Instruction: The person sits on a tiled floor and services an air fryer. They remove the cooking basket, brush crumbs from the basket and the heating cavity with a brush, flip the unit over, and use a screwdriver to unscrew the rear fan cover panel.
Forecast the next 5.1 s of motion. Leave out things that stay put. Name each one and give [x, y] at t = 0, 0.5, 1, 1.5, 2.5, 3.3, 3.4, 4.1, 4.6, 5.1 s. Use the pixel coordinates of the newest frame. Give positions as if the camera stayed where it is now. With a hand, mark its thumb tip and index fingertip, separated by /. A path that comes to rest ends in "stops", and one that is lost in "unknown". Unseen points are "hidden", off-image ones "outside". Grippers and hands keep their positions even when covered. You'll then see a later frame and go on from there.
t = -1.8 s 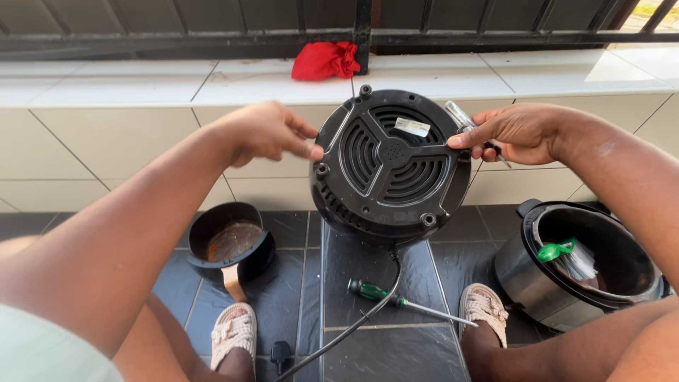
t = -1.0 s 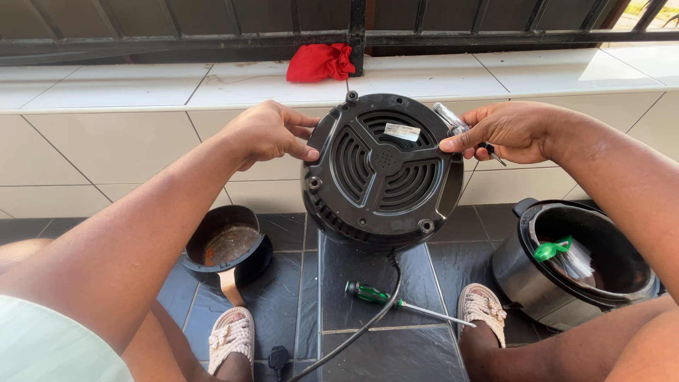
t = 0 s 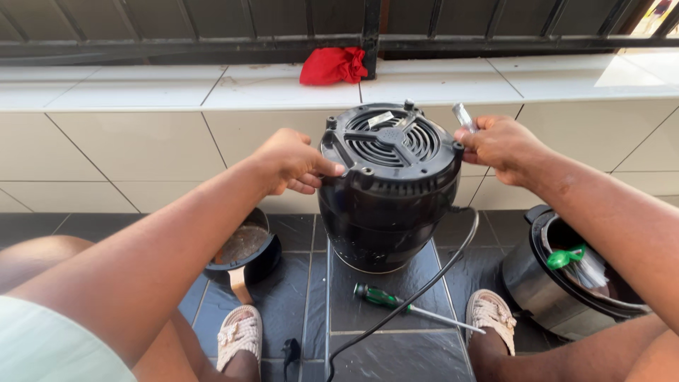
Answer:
green and black screwdriver: [407, 308] [407, 308] [407, 308] [407, 308] [366, 240] [416, 60] [419, 64] [441, 90] [461, 74] [475, 138]
small clear tester screwdriver: [467, 122] [494, 109] [490, 217] [413, 288] stops
left hand: [336, 169]/[302, 144] [357, 146]/[330, 153] [441, 324]/[431, 323] [327, 283]/[317, 281] [355, 200]/[362, 191] [420, 77]/[423, 83] [412, 118]/[422, 103] [366, 194]/[369, 179] [359, 111]/[328, 99] [365, 144]/[342, 170]
right hand: [455, 131]/[453, 138] [473, 118]/[483, 120] [485, 233]/[474, 230] [446, 271]/[442, 271] [473, 163]/[481, 165] [421, 66]/[413, 74] [424, 70]/[415, 74] [436, 106]/[423, 84] [452, 79]/[449, 77] [454, 134]/[452, 140]

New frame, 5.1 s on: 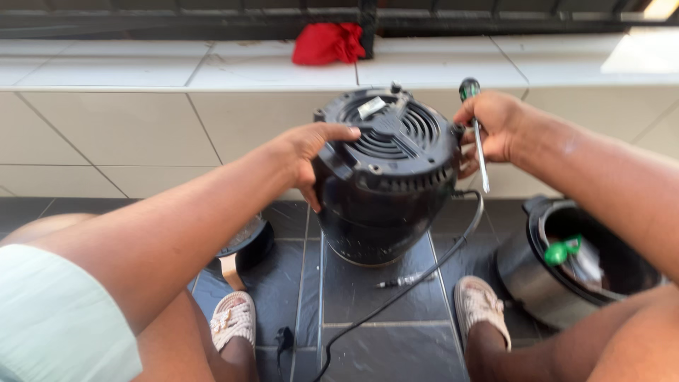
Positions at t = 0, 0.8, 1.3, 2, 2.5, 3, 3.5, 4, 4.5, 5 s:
black air fryer: [386, 172] [395, 158] [384, 160] [383, 159] [390, 160] [397, 160] [394, 160] [397, 160] [371, 169] [368, 165]
green and black screwdriver: [475, 125] [493, 108] [478, 104] [494, 75] [456, 48] [429, 65] [415, 83] [458, 75] [455, 104] [434, 102]
left hand: [361, 130]/[336, 156] [359, 171]/[332, 128] [340, 122]/[339, 103] [344, 118]/[341, 92] [353, 119]/[348, 85] [367, 118]/[360, 83] [365, 118]/[358, 85] [368, 121]/[361, 88] [353, 129]/[346, 107] [351, 128]/[358, 111]
right hand: [453, 120]/[451, 127] [474, 102]/[468, 107] [457, 101]/[462, 99] [498, 38]/[488, 57] [455, 53]/[468, 24] [415, 77]/outside [394, 98]/[461, 15] [471, 77]/[534, 10] [510, 70]/[519, 75] [460, 91]/[473, 113]

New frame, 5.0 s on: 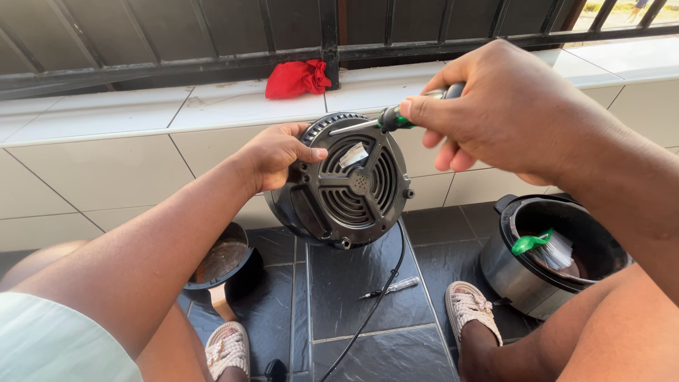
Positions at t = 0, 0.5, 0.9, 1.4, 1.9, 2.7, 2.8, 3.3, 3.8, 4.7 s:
green and black screwdriver: [393, 119] [375, 128] [373, 123] [373, 124] [364, 135] [407, 119] [405, 124] [395, 109] [385, 106] [377, 121]
right hand: [405, 107]/[423, 125] [379, 136]/[407, 121] [374, 101]/[409, 101] [369, 108]/[411, 99] [372, 162]/[380, 131] [424, 135]/[462, 78] [431, 136]/[471, 99] [419, 90]/[469, 69] [404, 111]/[443, 78] [392, 124]/[415, 71]

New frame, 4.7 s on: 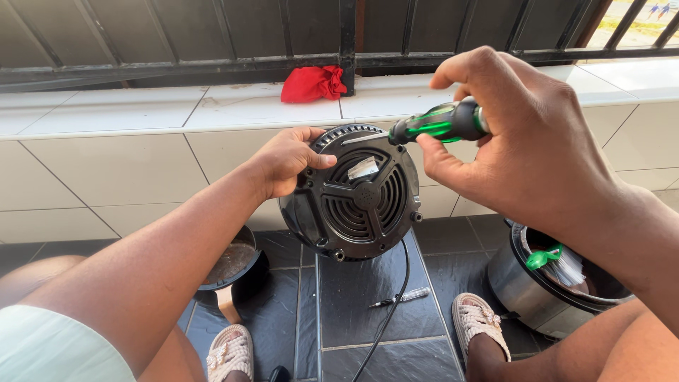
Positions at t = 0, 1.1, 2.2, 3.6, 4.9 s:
green and black screwdriver: [405, 132] [413, 122] [420, 129] [418, 125] [389, 152]
left hand: [333, 158]/[336, 141] [335, 156]/[340, 136] [333, 157]/[334, 125] stops
right hand: [419, 135]/[447, 84] [424, 120]/[461, 78] [460, 137]/[473, 85] [444, 120]/[482, 89] [391, 156]/[426, 111]

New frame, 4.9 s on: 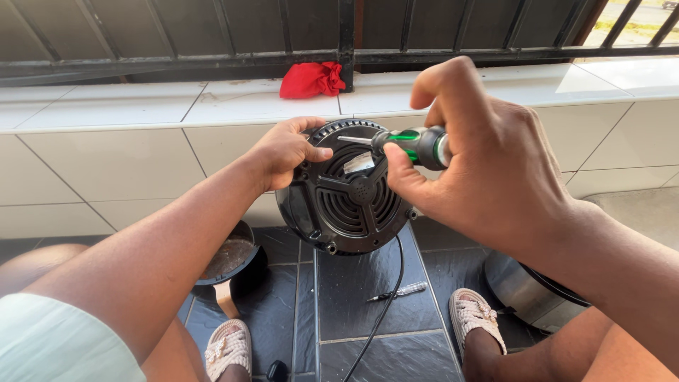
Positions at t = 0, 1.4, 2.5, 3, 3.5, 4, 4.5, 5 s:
green and black screwdriver: [387, 144] [390, 133] [394, 133] [393, 120] [398, 117] [386, 135] [392, 114] [393, 123]
right hand: [389, 148]/[424, 103] [395, 142]/[434, 112] [404, 143]/[457, 92] [412, 130]/[448, 82] [418, 114]/[458, 83] [397, 144]/[437, 110] [423, 117]/[420, 87] [409, 124]/[436, 88]

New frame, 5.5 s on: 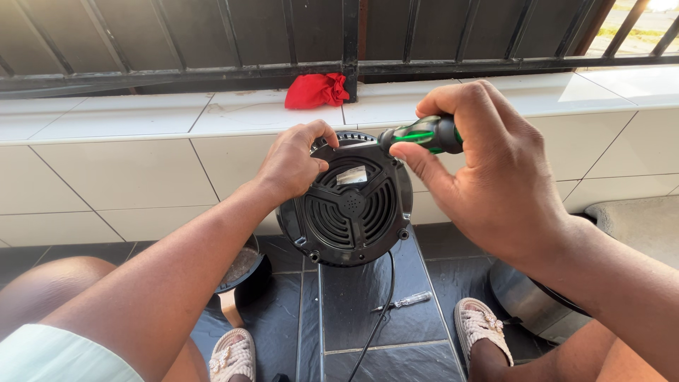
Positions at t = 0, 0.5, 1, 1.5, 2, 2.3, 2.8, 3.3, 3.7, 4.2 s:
green and black screwdriver: [395, 140] [391, 142] [390, 146] [393, 147] [396, 137] [402, 132] [400, 134] [382, 156] [386, 154] [412, 154]
right hand: [396, 152]/[429, 113] [377, 169]/[438, 102] [402, 160]/[438, 108] [408, 163]/[457, 105] [408, 145]/[458, 91] [430, 138]/[459, 80] [421, 135]/[455, 88] [374, 190]/[408, 146] [388, 166]/[423, 117] [415, 137]/[452, 114]

